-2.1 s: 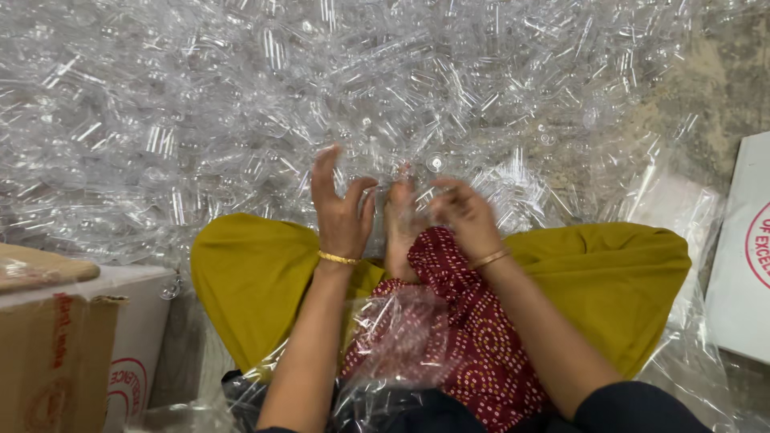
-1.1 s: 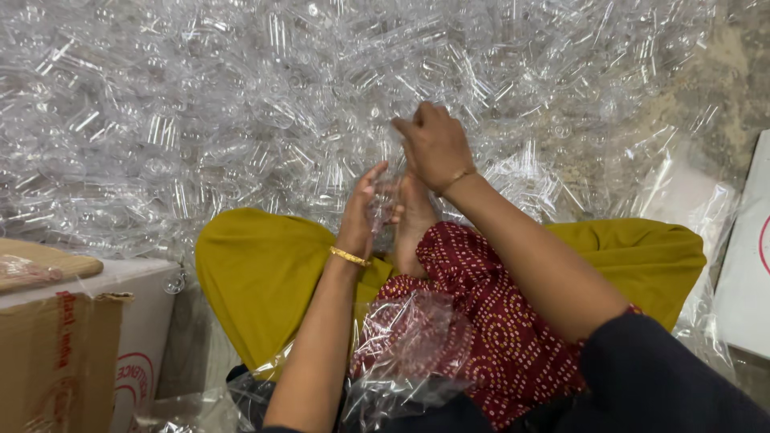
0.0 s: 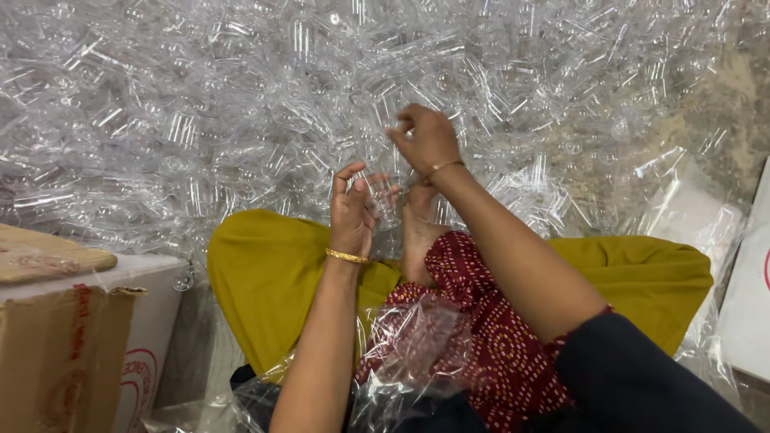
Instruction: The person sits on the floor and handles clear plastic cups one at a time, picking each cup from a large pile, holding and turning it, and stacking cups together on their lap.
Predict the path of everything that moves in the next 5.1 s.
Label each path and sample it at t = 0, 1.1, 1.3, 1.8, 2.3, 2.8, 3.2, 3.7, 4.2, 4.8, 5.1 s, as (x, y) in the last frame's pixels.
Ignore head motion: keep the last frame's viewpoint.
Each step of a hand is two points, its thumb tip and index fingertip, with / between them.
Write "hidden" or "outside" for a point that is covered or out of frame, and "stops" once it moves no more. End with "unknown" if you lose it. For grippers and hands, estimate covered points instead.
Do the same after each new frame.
stack of clear plastic cups: (377, 195) (338, 205) (335, 196) (352, 190) (388, 207) (401, 219) (392, 217) (405, 220) (400, 217) (397, 218) (410, 226)
left hand: (358, 180)/(361, 165) (366, 194)/(330, 188) (359, 184)/(326, 173) (368, 186)/(346, 165) (365, 177)/(383, 164) (386, 188)/(410, 172) (380, 187)/(393, 167) (388, 192)/(401, 162) (393, 193)/(400, 165) (398, 194)/(395, 170) (417, 210)/(414, 168)
right hand: (396, 135)/(408, 119) (406, 127)/(421, 123) (397, 135)/(408, 123) (386, 150)/(402, 127) outside (470, 160)/(469, 154) (423, 160)/(414, 140) (429, 173)/(424, 179) (476, 180)/(466, 174) (512, 168)/(509, 154) (476, 155)/(476, 145)

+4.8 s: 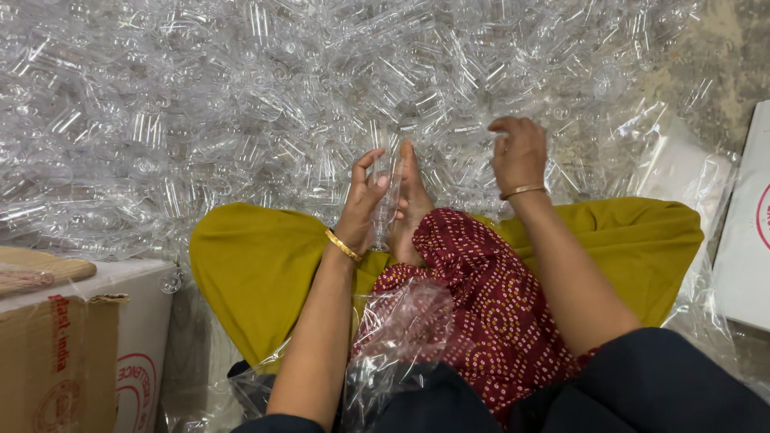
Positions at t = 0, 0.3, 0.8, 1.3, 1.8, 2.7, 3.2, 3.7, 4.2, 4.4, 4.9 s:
stack of clear plastic cups: (385, 202) (399, 209) (383, 198) (389, 204) (409, 198) (410, 165) (398, 157) (404, 149) (424, 142) (427, 137) (403, 123)
left hand: (383, 177)/(380, 154) (403, 192)/(398, 149) (374, 175)/(377, 141) (378, 179)/(395, 151) (393, 187)/(412, 158) (403, 191)/(395, 154) (405, 204)/(388, 152) (399, 200)/(382, 156) (400, 205)/(390, 159) (404, 203)/(391, 159) (400, 194)/(390, 155)
right hand: (498, 140)/(494, 126) (460, 130)/(458, 120) (451, 161)/(456, 127) (441, 159)/(421, 134) (461, 143)/(446, 133) (474, 137)/(452, 102) (408, 215)/(398, 193) (479, 167)/(463, 146) (471, 103)/(476, 69) (483, 108)/(484, 84) (402, 213)/(405, 183)

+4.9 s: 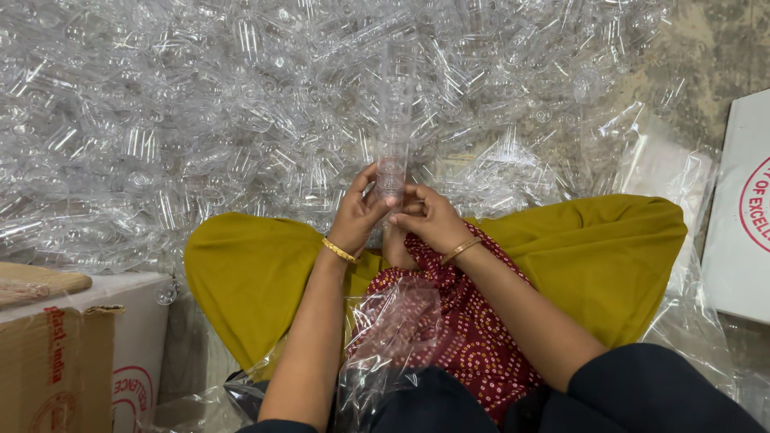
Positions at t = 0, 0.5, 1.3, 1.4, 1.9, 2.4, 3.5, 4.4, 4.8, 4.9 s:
stack of clear plastic cups: (393, 132) (389, 137) (408, 146) (411, 145) (422, 146) (426, 149) (378, 150) (384, 152) (395, 153) (397, 152)
left hand: (393, 201)/(382, 164) (388, 192)/(385, 160) (401, 208)/(398, 171) (401, 209)/(397, 171) (404, 217)/(400, 177) (406, 219)/(403, 179) (356, 183)/(381, 164) (382, 189)/(388, 156) (385, 192)/(395, 165) (385, 193)/(396, 167)
right hand: (396, 220)/(398, 191) (398, 213)/(417, 188) (418, 214)/(416, 184) (420, 213)/(419, 187) (432, 189)/(448, 130) (457, 166)/(461, 135) (465, 142)/(493, 107) (407, 233)/(409, 207) (411, 236)/(411, 214) (412, 237)/(412, 215)

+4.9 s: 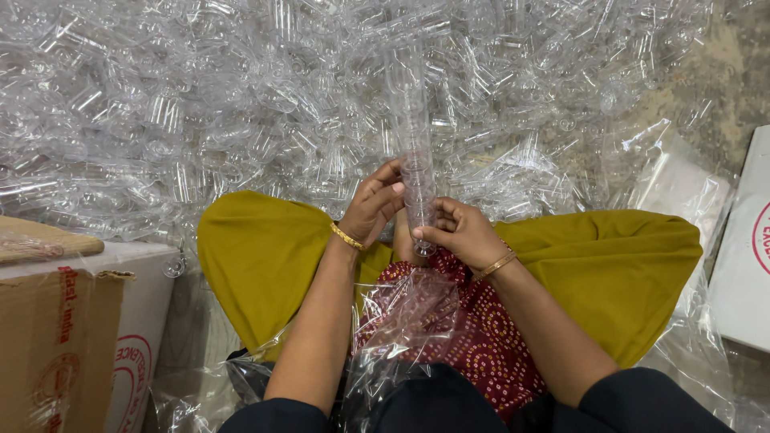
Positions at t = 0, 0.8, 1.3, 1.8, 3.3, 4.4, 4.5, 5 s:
stack of clear plastic cups: (413, 147) (419, 161) (473, 176) (460, 163) (464, 120) (497, 128) (516, 136) (546, 163)
clear plastic bag: (395, 331) (395, 331) (395, 331) (395, 331) (395, 331) (395, 331) (412, 326) (388, 298)
left hand: (397, 187)/(411, 161) (405, 152)/(405, 127) (428, 173)/(418, 132) (409, 141)/(406, 120) (399, 18)/(409, 15) (435, 150)/(427, 152) (437, 209)/(418, 206) (403, 187)/(399, 182)
right hand: (420, 233)/(421, 211) (425, 239)/(429, 214) (496, 225)/(515, 187) (483, 207)/(501, 170) (488, 217)/(500, 182) (530, 201)/(551, 160) (546, 199)/(567, 159) (599, 200)/(608, 160)

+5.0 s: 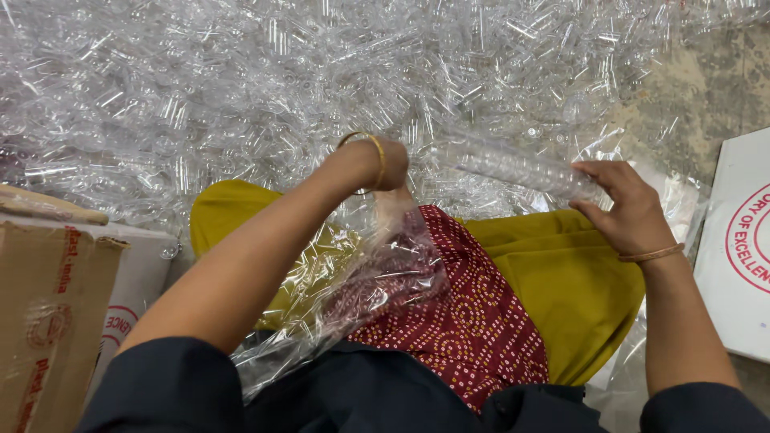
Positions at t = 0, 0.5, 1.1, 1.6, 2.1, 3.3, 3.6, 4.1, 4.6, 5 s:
stack of clear plastic cups: (517, 166) (510, 180) (454, 221) (450, 269) (434, 252) stops
stack of clear plastic cups: hidden hidden hidden hidden hidden (353, 136) (362, 174) (396, 170) stops
clear plastic bag: (359, 277) (345, 266) (380, 195) (511, 255) (520, 260) stops
left hand: (390, 193)/(387, 189) (399, 220)/(384, 193) (524, 165)/(527, 162) (635, 323)/(636, 316) (328, 163)/(326, 158) (362, 146)/(353, 119) (364, 169)/(358, 157) (377, 163)/(381, 162) (384, 167)/(385, 168) (382, 168)/(381, 167)
right hand: (573, 204)/(578, 166) (576, 212)/(576, 173) (504, 234)/(476, 208) (481, 315)/(466, 282) (679, 210)/(668, 191) (759, 102)/(735, 95) (481, 122)/(495, 102) (442, 130)/(422, 97) (448, 116)/(432, 92) (443, 117)/(442, 87)

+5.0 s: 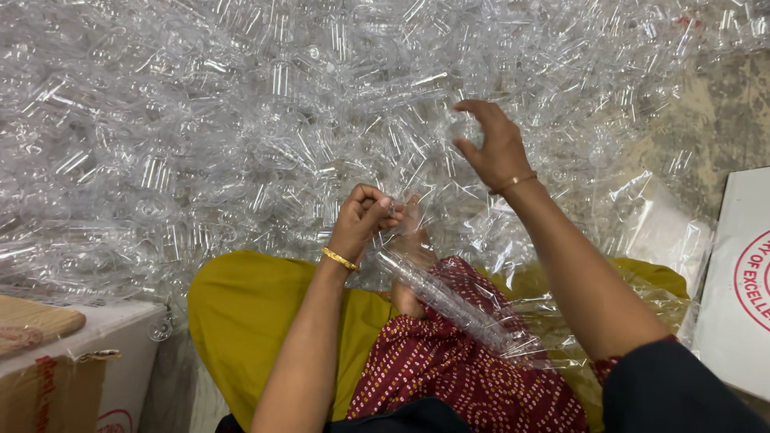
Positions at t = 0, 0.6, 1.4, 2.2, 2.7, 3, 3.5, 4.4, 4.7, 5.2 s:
stack of clear plastic cups: (399, 200) (387, 192) (429, 176) (438, 179) (440, 176) (439, 180) (444, 188) (450, 185) (427, 174) (344, 149)
left hand: (386, 201)/(384, 198) (379, 196)/(385, 175) (401, 218)/(396, 185) (404, 222)/(393, 187) (397, 216)/(399, 180) (405, 230)/(402, 175) (409, 247)/(419, 187) (412, 243)/(411, 182) (399, 225)/(393, 178) (334, 194)/(305, 157)
right hand: (451, 146)/(451, 115) (416, 116)/(406, 85) (470, 152)/(460, 113) (492, 174)/(496, 136) (461, 185)/(494, 136) (456, 191)/(490, 133) (460, 194)/(496, 140) (476, 183)/(518, 133) (464, 163)/(476, 121) (395, 112)/(402, 97)

